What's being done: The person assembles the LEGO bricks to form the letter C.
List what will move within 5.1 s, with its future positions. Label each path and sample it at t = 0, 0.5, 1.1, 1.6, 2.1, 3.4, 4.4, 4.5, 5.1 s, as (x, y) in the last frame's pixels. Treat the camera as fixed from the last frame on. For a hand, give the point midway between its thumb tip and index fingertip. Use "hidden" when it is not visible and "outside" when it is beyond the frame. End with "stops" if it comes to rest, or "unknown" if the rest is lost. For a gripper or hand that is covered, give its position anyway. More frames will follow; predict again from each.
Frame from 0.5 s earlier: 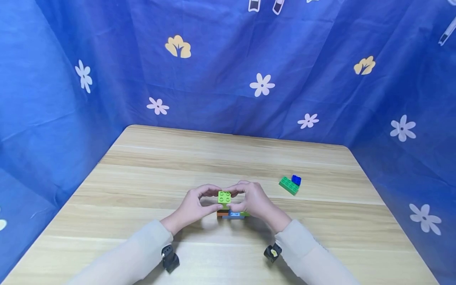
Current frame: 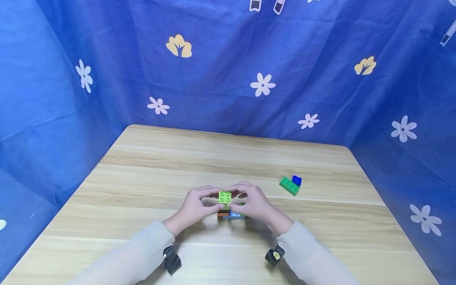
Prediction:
long dark green brick: (289, 186) (289, 186) (289, 186) (292, 186) (291, 187) (253, 186) (238, 195) stops
right hand: (214, 200) (233, 193) (269, 186) (282, 185) (284, 188) (245, 188) (228, 197) stops

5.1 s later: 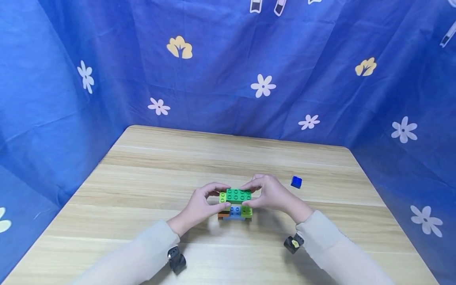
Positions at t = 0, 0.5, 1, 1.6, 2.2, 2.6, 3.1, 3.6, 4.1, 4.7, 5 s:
dark blue square brick: (296, 182) (296, 182) (296, 182) (296, 182) (297, 182) (295, 181) (271, 190) (256, 199) stops
right hand: (230, 198) (230, 197) (258, 185) (283, 180) (285, 182) (284, 182) (258, 191) (241, 201) stops

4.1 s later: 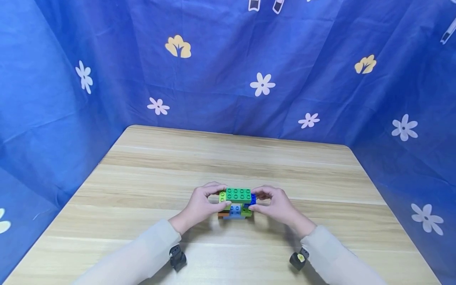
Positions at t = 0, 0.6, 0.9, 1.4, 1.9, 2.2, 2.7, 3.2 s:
lime green square brick: (224, 198) (224, 198) (224, 198) (224, 198) (224, 198) (224, 199) (225, 195) (227, 187)
long dark green brick: (239, 196) (239, 196) (239, 196) (239, 196) (239, 196) (239, 196) (239, 188) (239, 181)
dark blue square brick: (252, 199) (253, 198) (253, 199) (253, 200) (253, 200) (253, 200) (250, 195) (248, 190)
left hand: (217, 197) (218, 198) (217, 198) (217, 198) (214, 199) (209, 204) (209, 202) (210, 193)
right hand: (238, 201) (238, 200) (238, 200) (238, 201) (240, 202) (241, 203) (241, 197) (239, 192)

